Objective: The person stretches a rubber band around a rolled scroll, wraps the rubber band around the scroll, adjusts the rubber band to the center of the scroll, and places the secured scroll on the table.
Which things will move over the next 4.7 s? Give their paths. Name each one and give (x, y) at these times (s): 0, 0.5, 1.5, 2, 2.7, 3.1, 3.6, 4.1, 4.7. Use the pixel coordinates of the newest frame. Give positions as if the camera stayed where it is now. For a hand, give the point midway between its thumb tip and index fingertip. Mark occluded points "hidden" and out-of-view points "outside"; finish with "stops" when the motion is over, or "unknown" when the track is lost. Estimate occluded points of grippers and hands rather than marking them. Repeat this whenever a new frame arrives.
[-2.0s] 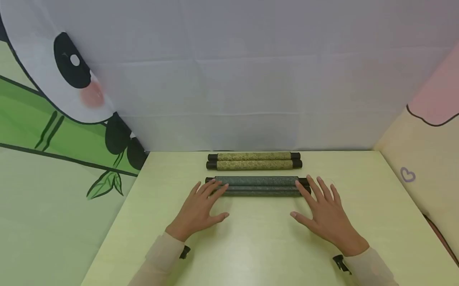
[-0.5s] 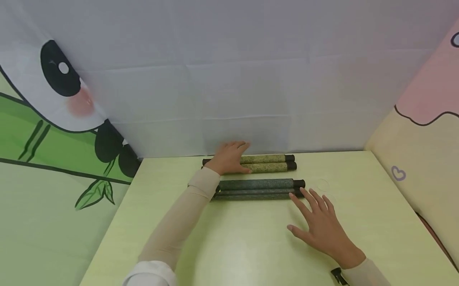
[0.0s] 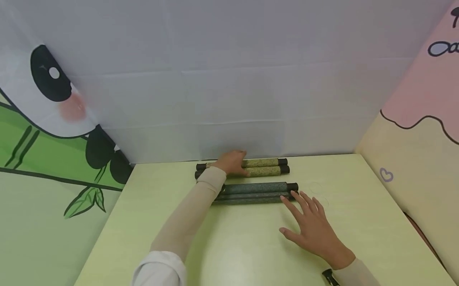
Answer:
yellow-green patterned scroll: (243, 168) (243, 168) (243, 167) (243, 167) (241, 162) (237, 159) (233, 157) (234, 154) (237, 163)
left hand: (242, 162) (244, 167) (241, 174) (240, 173) (236, 170) (232, 166) (229, 159) (227, 158) (232, 164)

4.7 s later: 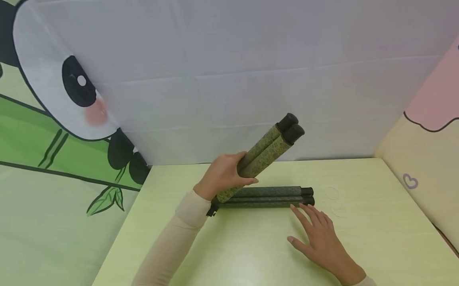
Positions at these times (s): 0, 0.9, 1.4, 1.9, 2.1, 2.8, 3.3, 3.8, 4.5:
yellow-green patterned scroll: (250, 165) (257, 176) (263, 181) (265, 185) stops
left hand: (245, 167) (256, 181) (262, 187) (264, 191) (265, 191) (264, 193) (262, 191) (250, 188) (253, 189)
right hand: (283, 220) (282, 220) (283, 215) (282, 216) (282, 216) (263, 204) (261, 206) (260, 205) (263, 202)

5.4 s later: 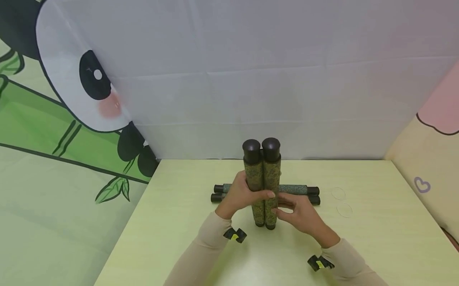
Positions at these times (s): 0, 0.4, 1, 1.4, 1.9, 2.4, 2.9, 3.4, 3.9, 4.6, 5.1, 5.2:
yellow-green patterned scroll: (263, 189) (263, 189) (255, 197) (251, 204) stops
white rubber band: (338, 194) (338, 194) (338, 194) (338, 194) (338, 194) (338, 194) (338, 194) (338, 194) (329, 219) stops
left hand: (268, 182) (269, 181) (262, 190) (257, 206) stops
right hand: (265, 202) (264, 203) (259, 212) (254, 221) (254, 219) (285, 200) (312, 189) (325, 200) (330, 203) (333, 205) (331, 199) (331, 198)

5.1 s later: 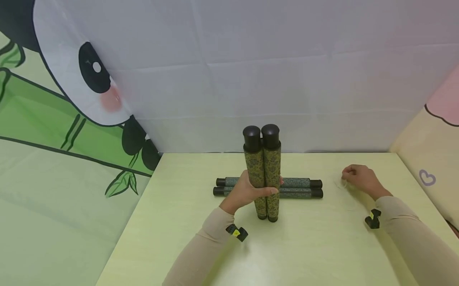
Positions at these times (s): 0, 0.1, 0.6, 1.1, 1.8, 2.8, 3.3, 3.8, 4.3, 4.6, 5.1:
yellow-green patterned scroll: (263, 179) (263, 179) (264, 179) (263, 179) (263, 179) (263, 179) (263, 179) (266, 172) (267, 169) stops
white rubber band: (344, 182) (344, 181) (339, 179) (338, 177) (336, 179) (342, 162) (341, 163) (336, 155) (328, 151) (315, 146) (303, 124)
right hand: (334, 174) (334, 172) (333, 172) (329, 171) (329, 171) (330, 158) (330, 159) (328, 151) (313, 149) (301, 151) (293, 139)

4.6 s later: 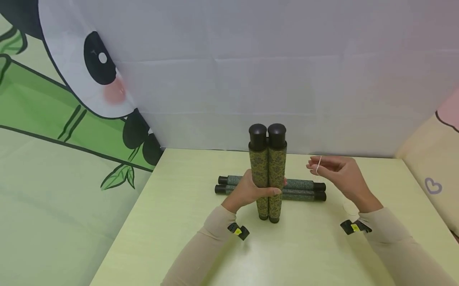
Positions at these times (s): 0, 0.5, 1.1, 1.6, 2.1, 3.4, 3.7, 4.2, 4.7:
yellow-green patterned scroll: (268, 178) (269, 179) (269, 175) (268, 177) (265, 181) (257, 193) (257, 192) (260, 186) (264, 180)
white rubber band: (318, 164) (312, 146) (269, 135) (250, 138) hidden (243, 173) (242, 170) (242, 161) (245, 163)
left hand: (275, 181) (275, 182) (276, 179) (274, 181) (271, 184) (263, 201) (263, 199) (265, 193) (270, 186)
right hand: (304, 163) (296, 152) (256, 138) (242, 140) (244, 153) (249, 179) (240, 174) (233, 160) (237, 158)

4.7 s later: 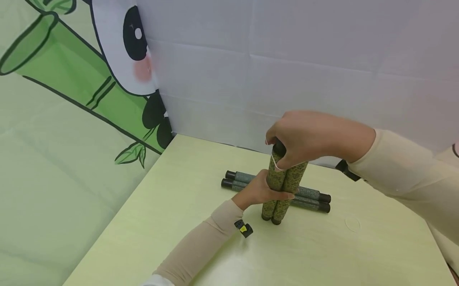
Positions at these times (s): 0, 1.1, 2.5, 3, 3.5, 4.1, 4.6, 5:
white rubber band: (275, 163) (286, 161) (306, 164) (313, 166) (319, 162) (324, 163) (328, 158) (323, 158)
right hand: (268, 157) (275, 148) (336, 174) (339, 170) (344, 154) (374, 172) (357, 152) (363, 150)

